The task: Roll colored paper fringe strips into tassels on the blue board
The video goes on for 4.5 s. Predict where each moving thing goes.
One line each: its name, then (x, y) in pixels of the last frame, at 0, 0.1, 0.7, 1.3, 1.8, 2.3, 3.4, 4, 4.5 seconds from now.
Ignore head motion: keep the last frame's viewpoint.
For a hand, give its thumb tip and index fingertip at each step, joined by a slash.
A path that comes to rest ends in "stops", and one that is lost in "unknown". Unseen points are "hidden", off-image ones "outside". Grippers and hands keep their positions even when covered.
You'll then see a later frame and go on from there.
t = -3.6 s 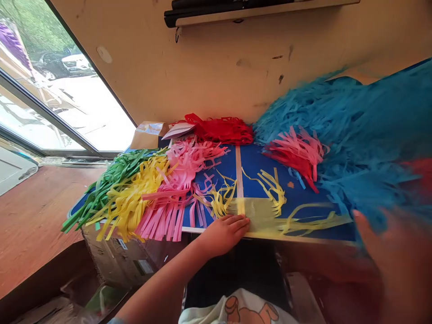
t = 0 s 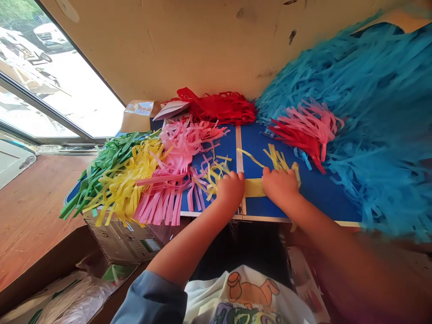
yellow paper fringe strip: (254, 187) (253, 187) (256, 186) (246, 182) (260, 188) (259, 189) (258, 194) (253, 193) (253, 191)
left hand: (236, 182)/(238, 178) (233, 179)/(236, 177) (267, 215)/(253, 183) (248, 216)/(245, 184) (257, 220)/(247, 185) (250, 199)/(250, 198) (249, 197)/(246, 198) (239, 193)/(239, 193) (237, 189)/(238, 188)
right hand: (269, 175)/(267, 172) (270, 174)/(266, 169) (267, 173)/(264, 168) (239, 209)/(243, 185) (287, 198)/(305, 182) (269, 199)/(264, 201) (267, 193)/(267, 197) (262, 184)/(266, 186) (270, 182)/(265, 179)

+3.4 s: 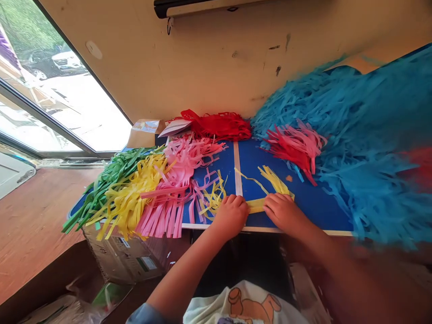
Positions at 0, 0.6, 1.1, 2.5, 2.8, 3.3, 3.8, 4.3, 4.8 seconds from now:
left hand: (248, 209)/(245, 211) (239, 205)/(239, 205) (237, 202)/(237, 200) (253, 224)/(243, 193) (251, 206)/(246, 191) (245, 203)/(247, 202) (247, 222)/(244, 221) (249, 216)/(248, 216) (250, 218)/(250, 217)
right hand: (264, 205)/(265, 209) (259, 197)/(264, 199) (267, 194)/(263, 192) (255, 221)/(259, 195) (258, 221)/(264, 195) (261, 201)/(261, 205) (277, 210)/(276, 214) (266, 213)/(268, 217) (263, 213)/(264, 217)

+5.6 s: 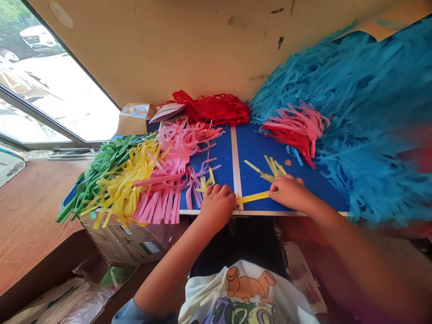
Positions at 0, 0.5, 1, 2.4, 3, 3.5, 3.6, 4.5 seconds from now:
yellow paper fringe strip: (253, 197) (259, 194) (258, 197) (250, 199) (252, 197) (252, 195) (252, 196) (244, 197)
left hand: (233, 199)/(232, 201) (249, 193)/(243, 193) (252, 200)/(252, 202) (232, 195)/(230, 197) (230, 196)/(231, 195) (261, 208)/(261, 189) (275, 226)/(270, 196) (242, 220)/(238, 189)
right hand: (272, 192)/(273, 198) (274, 188)/(275, 195) (263, 201)/(263, 204) (267, 192)/(269, 201) (266, 192)/(268, 198) (269, 188)/(265, 183) (267, 187)/(264, 181) (238, 225)/(239, 198)

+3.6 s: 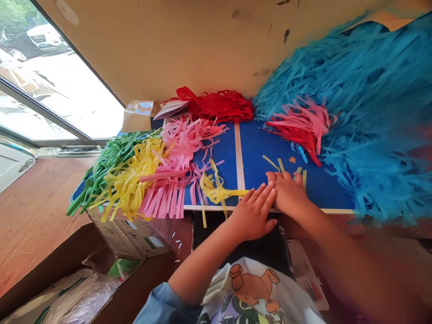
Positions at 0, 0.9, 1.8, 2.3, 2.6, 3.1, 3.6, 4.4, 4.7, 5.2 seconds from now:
yellow paper fringe strip: (255, 193) (247, 194) (249, 191) (254, 190) (253, 191) (251, 190) (251, 188) (242, 188) (239, 188) (237, 189)
left hand: (279, 222)/(274, 193) (245, 217)/(242, 186) (245, 196)/(244, 188) (238, 193)/(239, 192) (231, 192)/(233, 192) (231, 189)/(230, 191) (229, 187)/(229, 188) (232, 188)/(222, 182) (230, 189)/(223, 183) (228, 189)/(229, 187)
right hand: (271, 184)/(267, 179) (242, 221)/(242, 195) (261, 192)/(257, 194) (267, 187)/(269, 192) (271, 187)/(273, 190) (274, 185)/(274, 192) (271, 185)/(273, 190) (252, 189)/(246, 187) (247, 187)/(246, 187) (243, 187)/(243, 190)

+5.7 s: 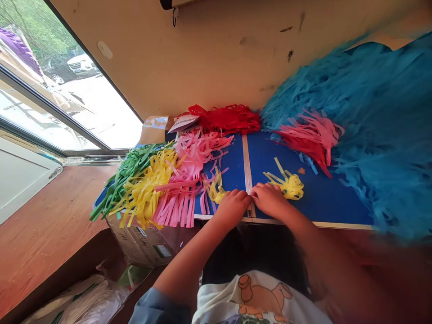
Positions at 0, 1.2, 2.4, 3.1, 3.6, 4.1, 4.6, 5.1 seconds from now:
yellow paper fringe strip: (250, 196) (262, 197) (255, 208) (267, 207) (280, 228) (289, 236) (284, 239) (285, 242)
left hand: (249, 203)/(249, 201) (248, 210)/(252, 200) (253, 222)/(251, 209) (261, 211)/(259, 212) (275, 233)/(273, 236) (283, 241)/(278, 244) (278, 239)/(277, 240) (277, 242)/(282, 238)
right hand: (253, 195)/(253, 198) (279, 193)/(284, 193) (263, 207)/(258, 207) (272, 209)/(275, 218) (288, 240)/(279, 234) (300, 251)/(288, 247) (297, 250)/(284, 242) (294, 250)/(285, 245)

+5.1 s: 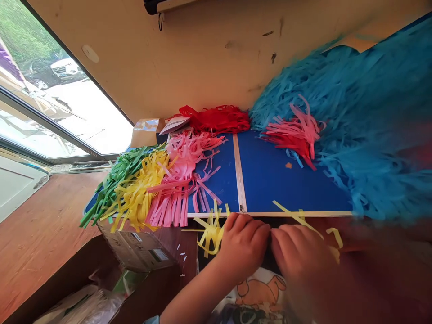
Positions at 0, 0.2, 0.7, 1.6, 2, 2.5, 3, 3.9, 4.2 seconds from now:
yellow paper fringe strip: (271, 231) (267, 250) (262, 268) (240, 220) (234, 184) (235, 184) (236, 186) (236, 192) (236, 191)
left hand: (264, 232)/(269, 228) (262, 235)/(270, 233) (269, 238)/(276, 237) (261, 182)/(263, 186) (241, 153)/(242, 162) (245, 156)/(246, 165) (244, 158)/(247, 166) (245, 161)/(248, 167) (244, 163)/(248, 168)
right hand: (278, 237)/(271, 234) (270, 240)/(267, 242) (273, 240)/(274, 239) (267, 175)/(265, 179) (254, 143)/(253, 144) (272, 137)/(273, 136) (264, 131)/(268, 130) (240, 142)/(240, 141) (224, 140)/(224, 138)

